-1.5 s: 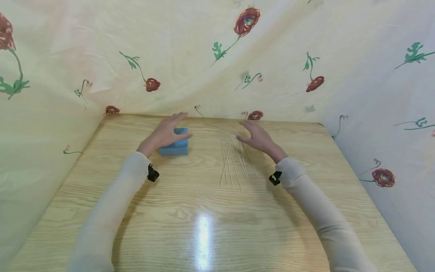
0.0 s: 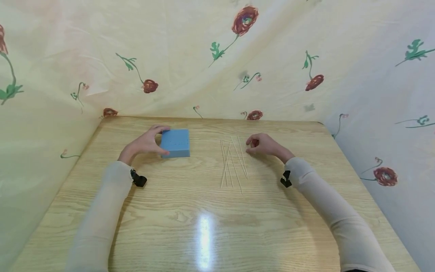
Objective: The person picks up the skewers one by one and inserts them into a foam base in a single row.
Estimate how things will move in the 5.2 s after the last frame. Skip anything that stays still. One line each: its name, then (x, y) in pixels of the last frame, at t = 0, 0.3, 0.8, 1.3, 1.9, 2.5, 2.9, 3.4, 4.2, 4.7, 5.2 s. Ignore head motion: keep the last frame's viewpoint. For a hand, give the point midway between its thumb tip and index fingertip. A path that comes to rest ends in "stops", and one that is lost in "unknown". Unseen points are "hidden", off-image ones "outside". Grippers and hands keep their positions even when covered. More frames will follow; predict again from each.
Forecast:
blue foam block: (175, 143) (181, 143) (189, 143) (191, 144) stops
thin wooden skewer: (249, 155) (252, 154) (255, 150) (257, 148) (258, 148) (256, 142) (252, 137) (245, 128) (230, 115) (220, 109) (203, 106)
left hand: (177, 140) (183, 141) (191, 141) unknown
right hand: (254, 148) (256, 148) (259, 146) (261, 146) (262, 147) (261, 141) (257, 134) (251, 126) (238, 113) (226, 108) (210, 106)

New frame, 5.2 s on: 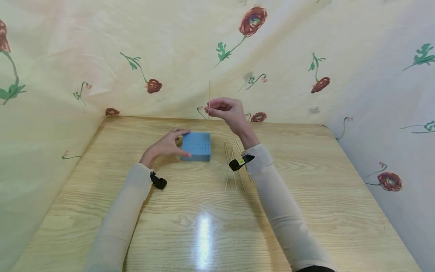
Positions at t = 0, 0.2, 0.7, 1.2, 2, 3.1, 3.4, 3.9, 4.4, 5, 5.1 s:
thin wooden skewer: (209, 108) (203, 109) (197, 111) (193, 113) stops
right hand: (215, 108) (209, 108) (203, 110) (198, 111) stops

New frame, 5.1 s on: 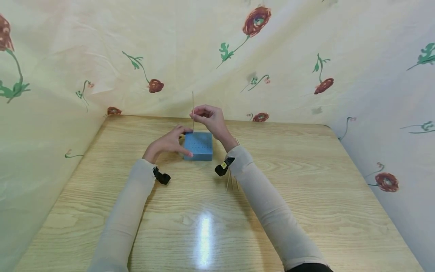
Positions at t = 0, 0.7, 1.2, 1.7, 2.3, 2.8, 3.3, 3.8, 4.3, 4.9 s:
thin wooden skewer: hidden hidden hidden (247, 159) (247, 159) (247, 160) (249, 159) (255, 157) (258, 156) (260, 157)
right hand: (199, 114) (200, 115) (205, 118) (222, 125) (246, 144) (253, 156) (255, 158) (260, 156) (263, 157) (265, 159)

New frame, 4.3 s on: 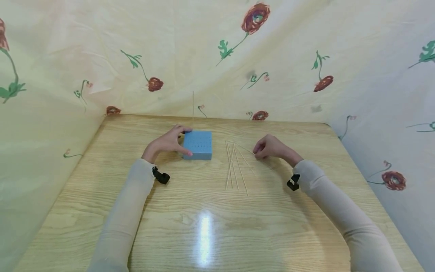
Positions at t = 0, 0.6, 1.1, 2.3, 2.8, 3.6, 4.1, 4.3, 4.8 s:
thin wooden skewer: (257, 155) (259, 155) (261, 153) (252, 139) (245, 128) (226, 112) (211, 108) (210, 109) (201, 110)
right hand: (263, 155) (265, 157) (265, 154) (258, 138) (252, 129) (233, 115) (216, 112) (215, 112) (207, 112)

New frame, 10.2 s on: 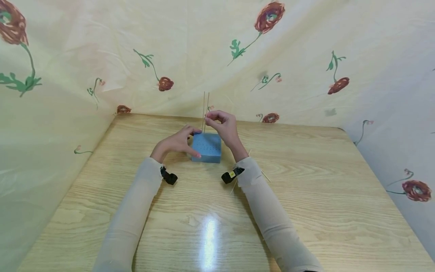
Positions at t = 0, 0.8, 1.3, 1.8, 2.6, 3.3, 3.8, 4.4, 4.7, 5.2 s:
thin wooden skewer: hidden hidden hidden (247, 157) (247, 157) (252, 162) (253, 161) (256, 155) stops
right hand: (213, 118) (213, 117) (215, 117) (221, 115) (244, 133) (258, 155) (259, 158) (262, 155) stops

